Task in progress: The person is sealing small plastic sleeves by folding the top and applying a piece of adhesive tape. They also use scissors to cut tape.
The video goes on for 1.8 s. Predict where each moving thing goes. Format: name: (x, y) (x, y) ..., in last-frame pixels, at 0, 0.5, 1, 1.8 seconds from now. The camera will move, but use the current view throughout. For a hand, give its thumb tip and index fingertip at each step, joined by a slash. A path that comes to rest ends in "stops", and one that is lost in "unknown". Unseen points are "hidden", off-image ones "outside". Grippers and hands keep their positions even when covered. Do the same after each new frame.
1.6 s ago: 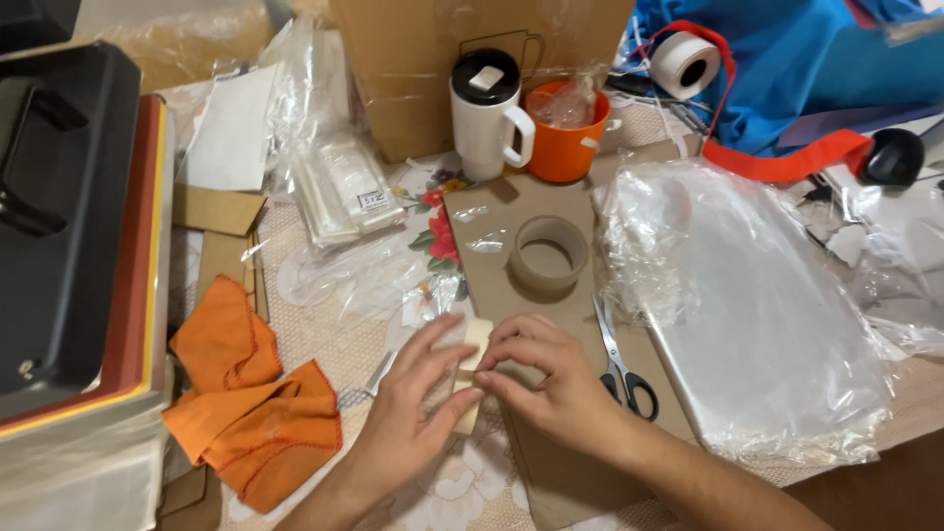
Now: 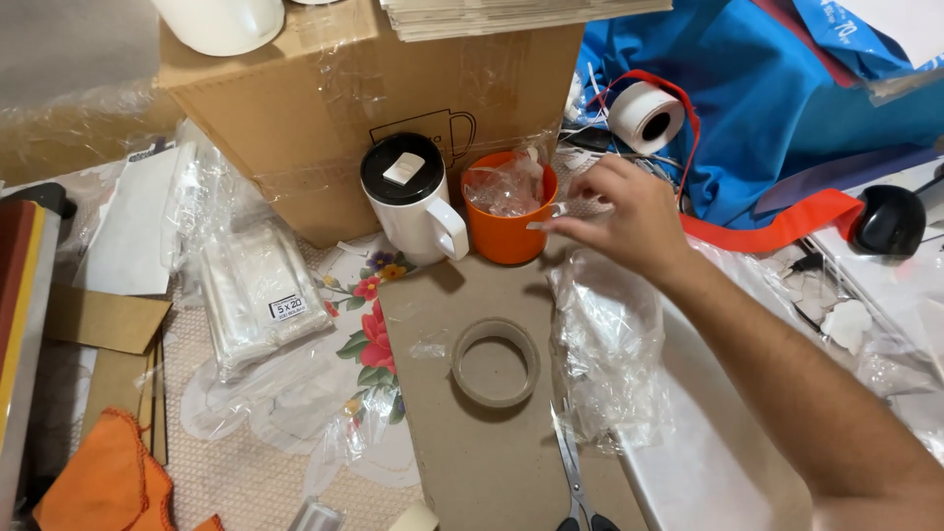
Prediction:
right hand: (546, 213)/(575, 192) (562, 205)/(568, 200) (567, 213)/(577, 199) (813, 172)/(813, 174)

